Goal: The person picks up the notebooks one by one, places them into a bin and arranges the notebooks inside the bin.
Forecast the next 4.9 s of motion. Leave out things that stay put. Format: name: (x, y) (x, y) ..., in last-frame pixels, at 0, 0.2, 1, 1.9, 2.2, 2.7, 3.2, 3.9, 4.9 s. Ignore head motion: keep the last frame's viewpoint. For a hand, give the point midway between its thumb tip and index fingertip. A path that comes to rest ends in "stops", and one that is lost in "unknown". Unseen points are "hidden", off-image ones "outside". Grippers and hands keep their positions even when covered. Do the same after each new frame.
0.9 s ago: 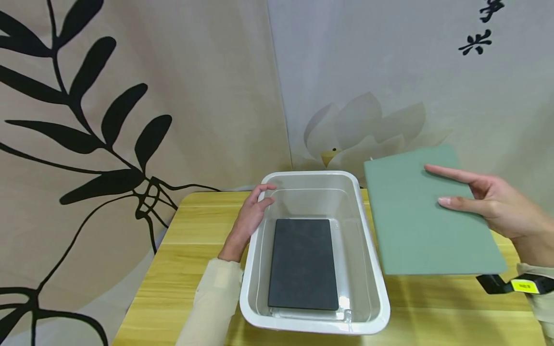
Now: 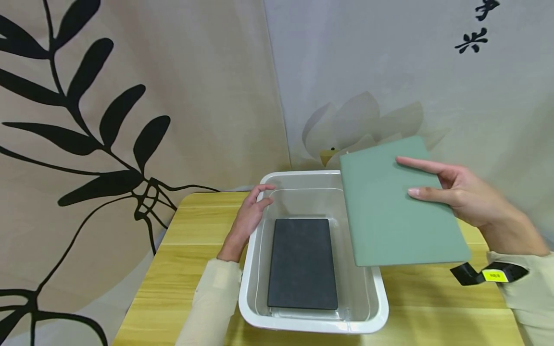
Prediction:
green notebook: (399, 204) (394, 202) (374, 205) (354, 208) (349, 209) (338, 211) (330, 214) (318, 216) (302, 221)
right hand: (399, 177) (394, 177) (373, 179) (350, 182) (344, 183) (334, 185) (323, 189) (312, 190) (296, 195)

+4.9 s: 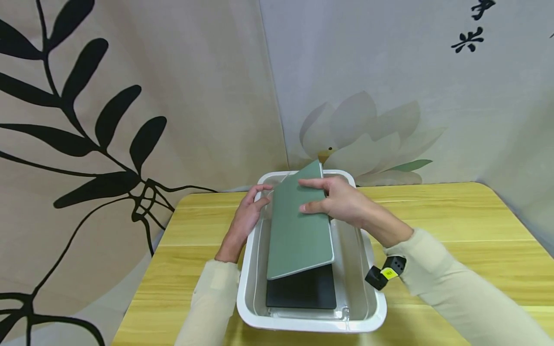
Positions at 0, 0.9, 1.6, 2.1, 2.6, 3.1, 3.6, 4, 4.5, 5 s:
green notebook: (299, 221) (288, 231) (287, 236) (286, 241) (287, 245) (288, 246) (286, 246) (287, 247) stops
right hand: (294, 196) (283, 207) (279, 213) (278, 218) (278, 222) (278, 223) (278, 224) (277, 226) (278, 225) (279, 222)

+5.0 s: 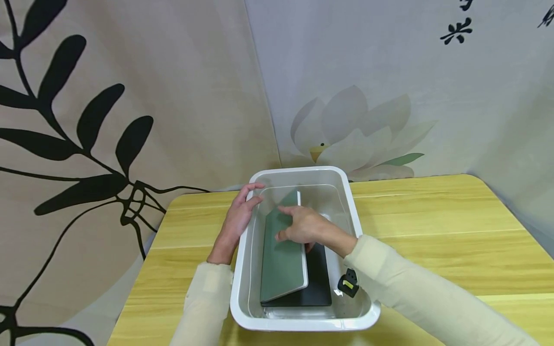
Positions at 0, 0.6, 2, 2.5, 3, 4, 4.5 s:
green notebook: (284, 247) (287, 248) (292, 251) (292, 252) stops
right hand: (272, 221) (277, 218) (280, 218) (281, 220) (282, 222) (282, 226) (283, 227)

